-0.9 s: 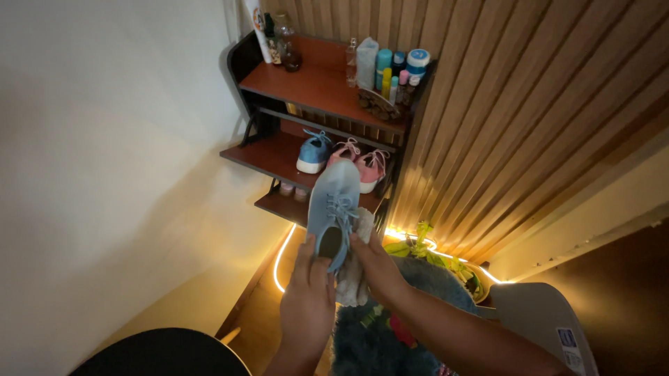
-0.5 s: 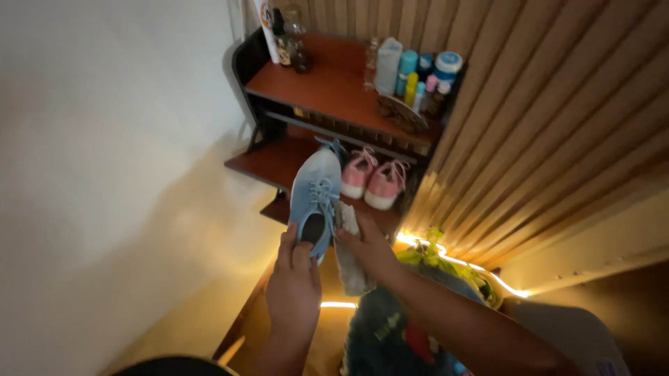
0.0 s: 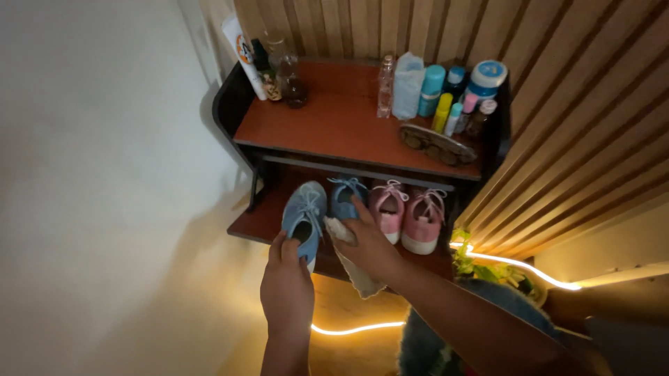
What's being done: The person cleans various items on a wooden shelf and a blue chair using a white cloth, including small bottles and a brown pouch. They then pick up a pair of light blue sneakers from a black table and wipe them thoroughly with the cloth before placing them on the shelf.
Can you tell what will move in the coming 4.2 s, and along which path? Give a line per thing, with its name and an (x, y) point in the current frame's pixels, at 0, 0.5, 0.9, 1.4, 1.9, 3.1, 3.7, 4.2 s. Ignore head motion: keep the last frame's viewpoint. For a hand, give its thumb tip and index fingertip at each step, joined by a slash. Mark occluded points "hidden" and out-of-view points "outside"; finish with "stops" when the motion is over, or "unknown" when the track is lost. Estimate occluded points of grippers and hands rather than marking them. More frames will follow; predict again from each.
light blue sneaker: (303, 221) (315, 197) (320, 194) (321, 192) (317, 190) (293, 197) stops
white cloth: (353, 261) (350, 256) (351, 257) (348, 258) (348, 254) outside outside outside
left hand: (304, 264)/(297, 247) (321, 225)/(309, 208) (319, 219)/(311, 203) (326, 211)/(315, 197) (324, 221)/(317, 196) outside outside outside
right hand: (336, 245)/(339, 226) (338, 240)/(338, 222) (339, 236)/(340, 224) (342, 241)/(341, 220) (344, 244)/(342, 221) outside outside outside

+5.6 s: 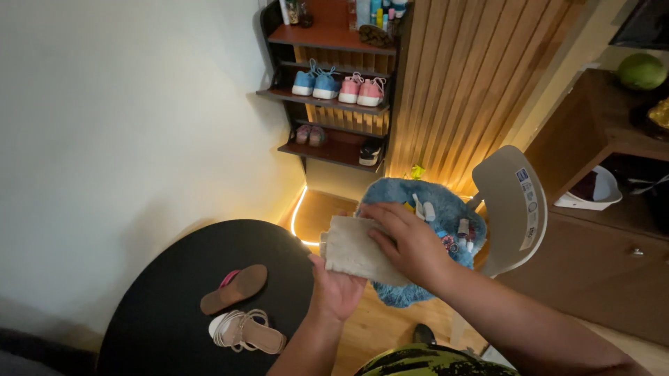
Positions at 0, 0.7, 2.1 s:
white cloth: (361, 250) (345, 248) (282, 311)
left hand: (312, 255)/(342, 219) (314, 263)/(327, 252) (263, 326)/(252, 339)
right hand: (373, 234)/(364, 208) (364, 246)/(359, 228) (288, 288)/(277, 303)

